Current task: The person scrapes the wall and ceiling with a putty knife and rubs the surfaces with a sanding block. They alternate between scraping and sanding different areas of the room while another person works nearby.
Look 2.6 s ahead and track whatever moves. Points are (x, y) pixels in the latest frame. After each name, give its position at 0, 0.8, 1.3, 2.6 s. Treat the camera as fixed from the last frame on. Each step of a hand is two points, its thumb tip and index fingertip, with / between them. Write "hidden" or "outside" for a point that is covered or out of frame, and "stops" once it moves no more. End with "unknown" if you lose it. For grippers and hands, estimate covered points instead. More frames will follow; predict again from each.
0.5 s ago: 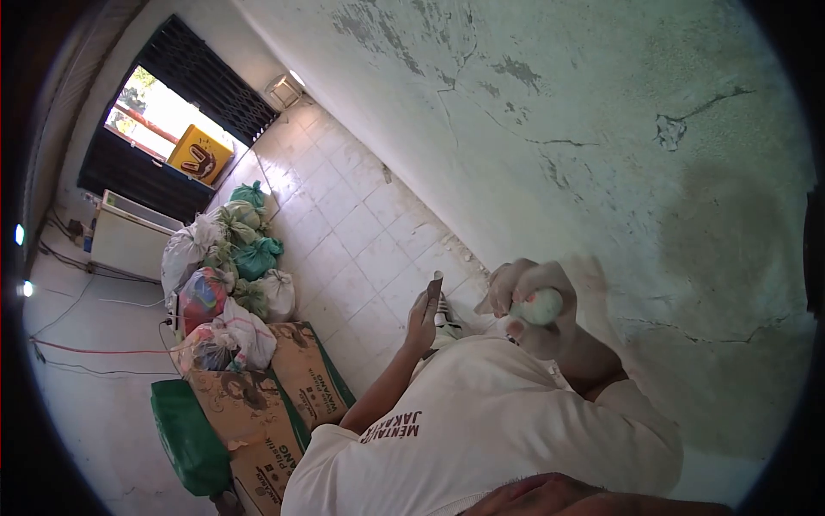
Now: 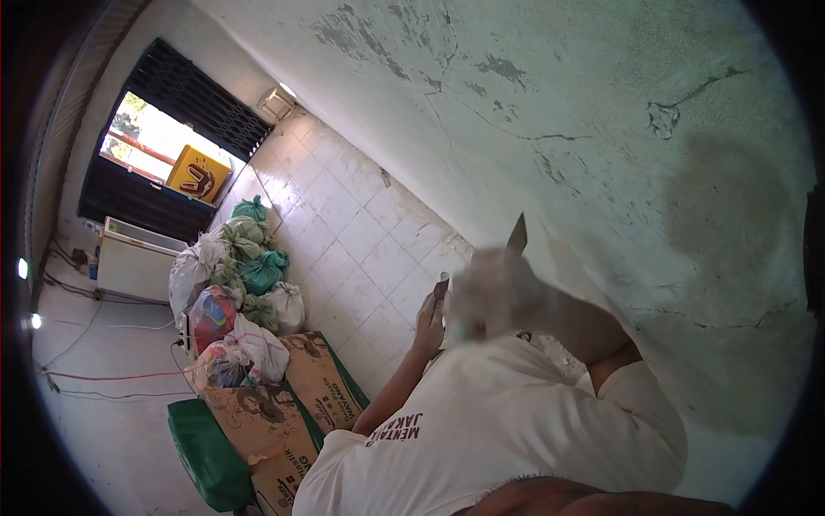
putty knife with pale green handle: (512, 250) (501, 250) (492, 317) (513, 267)
folded brown sandpaper: (440, 290) (452, 304) (460, 312) (438, 242)
left hand: (441, 305)/(446, 297) (451, 316)/(450, 308) (452, 316)/(458, 310) (442, 215)/(440, 231)
right hand: (460, 317)/(463, 309) (437, 315)/(440, 301) (486, 329)/(488, 316) (507, 264)/(504, 267)

